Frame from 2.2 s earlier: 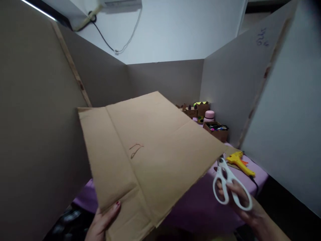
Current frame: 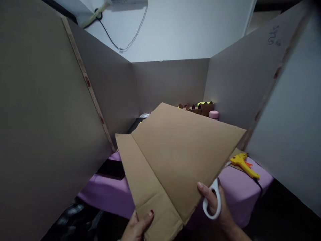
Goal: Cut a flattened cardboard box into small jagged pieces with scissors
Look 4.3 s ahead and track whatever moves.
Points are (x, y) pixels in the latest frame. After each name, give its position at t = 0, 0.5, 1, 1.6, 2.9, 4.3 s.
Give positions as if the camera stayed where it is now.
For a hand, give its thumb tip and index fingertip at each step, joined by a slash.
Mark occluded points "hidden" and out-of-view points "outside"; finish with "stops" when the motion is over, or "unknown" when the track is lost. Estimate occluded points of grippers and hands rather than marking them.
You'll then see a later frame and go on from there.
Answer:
large flattened cardboard sheet: (173, 161) (161, 158) (160, 170) (162, 170) (165, 172) (162, 172)
white-handled scissors: (212, 197) (218, 214) outside (203, 237) outside (205, 239)
left hand: (154, 209)/(149, 197) (154, 208)/(147, 196) (158, 213)/(150, 202) (165, 222)/(158, 207) (161, 220)/(148, 229) (170, 237)/(170, 222)
right hand: (200, 182)/(199, 170) (217, 228)/(207, 211) outside outside outside outside

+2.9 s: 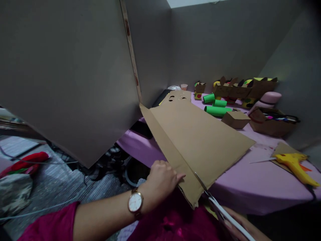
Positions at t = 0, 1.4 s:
white-handled scissors: (217, 205) (223, 204)
left hand: (184, 176)/(169, 178) (190, 190)/(190, 180)

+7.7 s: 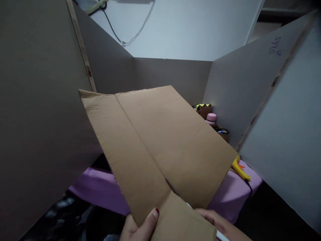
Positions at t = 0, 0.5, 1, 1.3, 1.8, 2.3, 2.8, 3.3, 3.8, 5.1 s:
large flattened cardboard sheet: hidden hidden (162, 158) (161, 154) (164, 159) (164, 159) (163, 158) (165, 156) (168, 154) (167, 161)
white-handled scissors: (187, 204) (173, 190) (187, 208) (187, 204) (187, 204) (185, 201) (187, 197) (188, 190) (186, 192) (167, 172)
right hand: (201, 237)/(181, 224) outside/(182, 232) outside/(181, 233) (195, 240)/(179, 224) (195, 240)/(179, 226) outside/(181, 227) (191, 225)/(178, 217) (188, 211)/(176, 205) (188, 221)/(178, 211) (199, 211)/(183, 213)

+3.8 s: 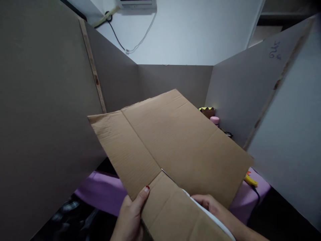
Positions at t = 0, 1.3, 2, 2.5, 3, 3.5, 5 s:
large flattened cardboard sheet: (171, 158) (170, 165) (172, 163) (174, 165) (173, 168) (176, 167) (175, 173)
white-handled scissors: (190, 196) (170, 176) (170, 173) (183, 188) (184, 189) (187, 189) (184, 191)
left hand: (150, 186)/(146, 178) (145, 183)/(144, 174) (154, 187)/(151, 177) (154, 187)/(154, 178) (145, 179)/(145, 173) (146, 182)/(144, 174) (137, 177)/(135, 167)
right hand: (191, 226)/(182, 215) (202, 215)/(187, 217) (197, 206)/(180, 207) (196, 211)/(181, 207) (198, 214)/(181, 211) (197, 208)/(183, 210) (194, 216)/(180, 208)

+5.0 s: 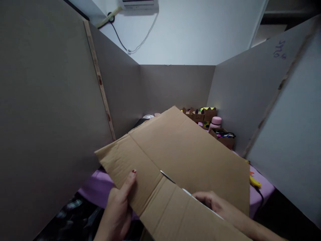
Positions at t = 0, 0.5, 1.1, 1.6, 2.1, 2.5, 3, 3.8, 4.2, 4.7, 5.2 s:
large flattened cardboard sheet: (178, 173) (179, 173) (181, 173) (177, 177) (179, 176) (179, 179) (181, 181) (182, 180) (181, 183) (184, 181) (186, 180)
white-handled scissors: (187, 191) (183, 189) (181, 185) (183, 190) (181, 188) (180, 190) (177, 189) (172, 186) stops
left hand: (141, 176)/(139, 167) (140, 179)/(136, 169) (144, 184)/(140, 175) (142, 185)/(139, 175) (146, 190)/(142, 180) (134, 181)/(132, 172) (137, 187)/(134, 178) (140, 191)/(139, 183) (133, 189)/(134, 181) (133, 187)/(134, 180) (137, 190)/(137, 182)
right hand: (197, 217)/(183, 208) (193, 207)/(180, 208) (188, 206)/(178, 206) (190, 214)/(180, 210) (184, 207)/(174, 205) (183, 212)/(174, 210) (180, 214)/(171, 209) (178, 203)/(166, 200) (178, 213)/(167, 207) (173, 207)/(165, 206) (170, 204)/(162, 204)

